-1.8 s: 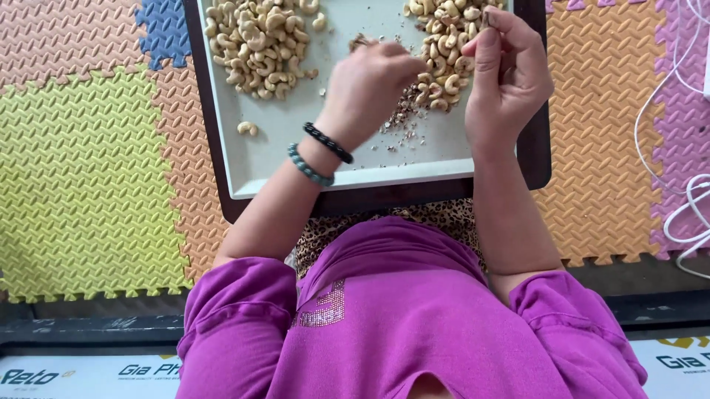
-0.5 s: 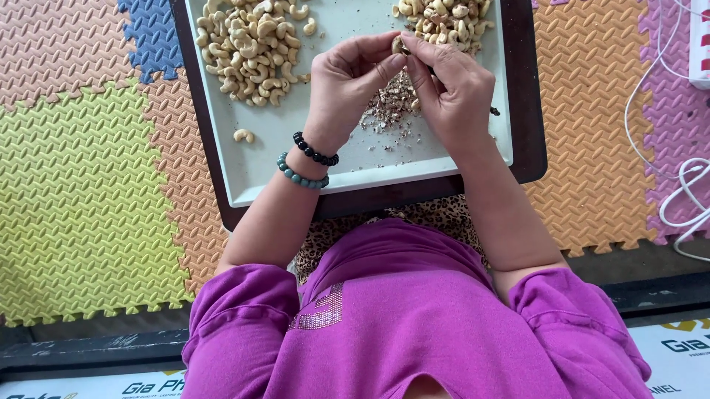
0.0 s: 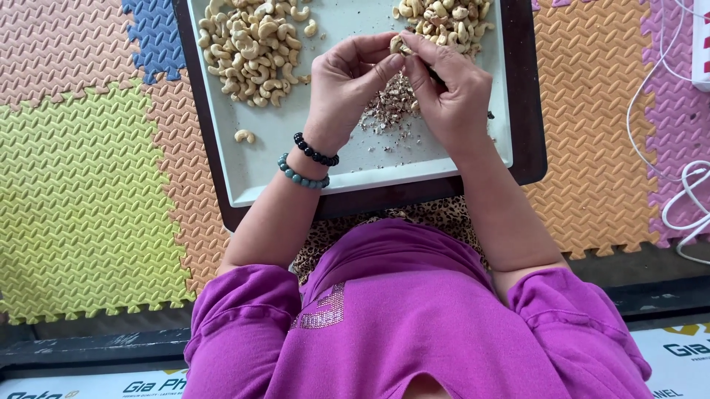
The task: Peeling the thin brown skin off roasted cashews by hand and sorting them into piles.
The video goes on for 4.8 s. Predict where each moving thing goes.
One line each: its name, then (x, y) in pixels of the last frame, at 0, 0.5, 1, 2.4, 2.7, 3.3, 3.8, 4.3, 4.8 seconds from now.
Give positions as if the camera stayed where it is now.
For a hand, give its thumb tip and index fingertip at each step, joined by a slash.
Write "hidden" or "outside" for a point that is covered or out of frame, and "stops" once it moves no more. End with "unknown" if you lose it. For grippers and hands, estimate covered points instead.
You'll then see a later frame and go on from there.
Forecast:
right hand: (407, 60)/(407, 33) (404, 59)/(404, 40) (409, 56)/(408, 38) (402, 59)/(402, 42) (401, 64)/(400, 43) (402, 71)/(399, 54) (402, 71)/(401, 50) (406, 65)/(403, 49) (407, 61)/(404, 45)

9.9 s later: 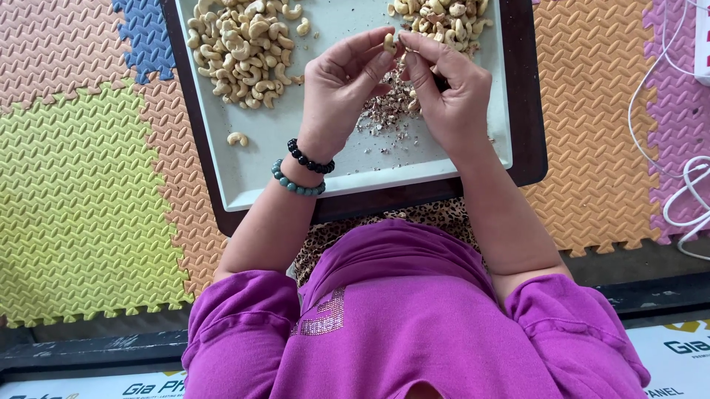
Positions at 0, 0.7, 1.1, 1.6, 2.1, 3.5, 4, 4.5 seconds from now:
left hand: (389, 62)/(386, 31) (389, 62)/(387, 36) (385, 57)/(387, 30) (386, 62)/(389, 37) (388, 57)/(393, 33) (391, 65)/(385, 48) (384, 66)/(382, 32) (385, 64)/(364, 14)

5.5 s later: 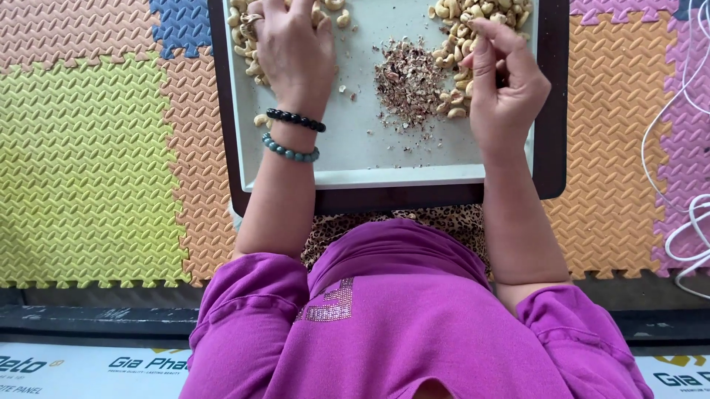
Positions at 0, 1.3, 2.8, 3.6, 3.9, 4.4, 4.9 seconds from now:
small black-handled peeling knife: (499, 69) (476, 75) (474, 82) (482, 78) (478, 80) stops
left hand: (328, 23)/outside (428, 57)/(435, 23) (429, 63)/(440, 27) (421, 47)/(436, 32) (421, 44)/(432, 39) (428, 52)/(434, 29) (430, 58)/(434, 27)
right hand: (475, 44)/(477, 28) (446, 56)/(450, 31) (436, 67)/(446, 39) (457, 48)/(457, 29) (449, 59)/(451, 34) stops

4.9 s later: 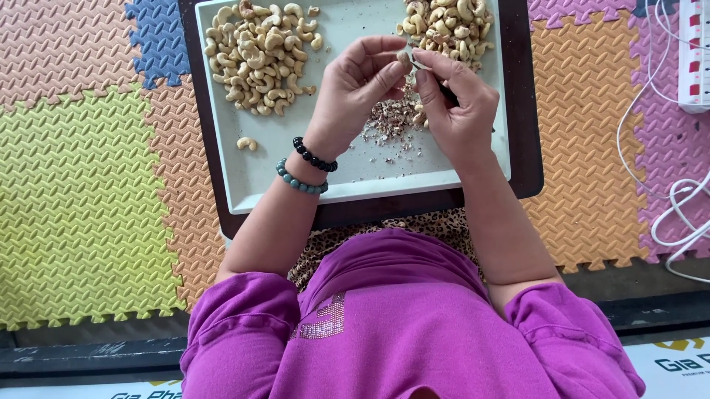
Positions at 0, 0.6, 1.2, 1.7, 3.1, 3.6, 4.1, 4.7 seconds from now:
small black-handled peeling knife: (448, 93) (450, 93) (446, 92) (445, 92) (474, 81) (483, 83) (445, 96) (444, 98)
left hand: (400, 71)/(402, 42) (398, 72)/(409, 61) (398, 69)/(406, 51) (392, 62)/(404, 49) (344, 37)/(350, 21) (405, 27)/(407, 23) (393, 69)/(403, 45) (398, 89)/(405, 57)
right hand: (417, 74)/(417, 52) (417, 70)/(418, 55) (418, 72)/(417, 53) (417, 70)/(416, 51) (454, 60)/(456, 45) (462, 60)/(466, 43) (411, 80)/(413, 58) (405, 87)/(415, 62)

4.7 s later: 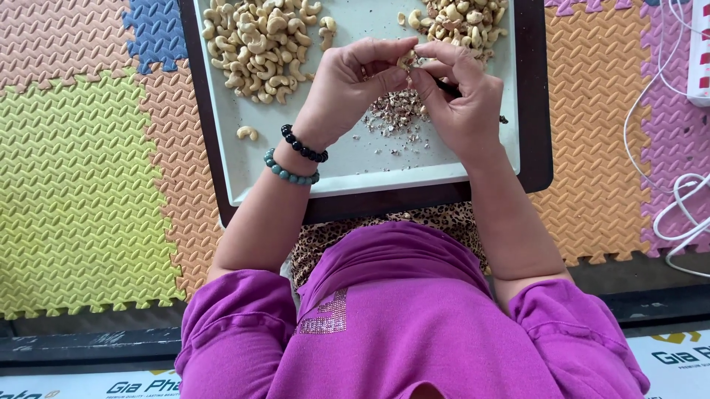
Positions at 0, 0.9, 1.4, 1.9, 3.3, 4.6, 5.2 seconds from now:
small black-handled peeling knife: (450, 89) (451, 85) (459, 83) (455, 85) (489, 62) (468, 82) (480, 73)
left hand: (403, 78)/(411, 44) (399, 69)/(408, 38) (399, 66)/(405, 45) (403, 62)/(398, 49) (388, 3)/(385, 11) (379, 41)/(385, 42) (406, 10)/(411, 7)
right hand: (410, 76)/(421, 49) (413, 68)/(421, 39) (423, 57)/(425, 40) (416, 67)/(418, 44) (468, 38)/(469, 21) (440, 53)/(441, 39) (454, 47)/(460, 27)

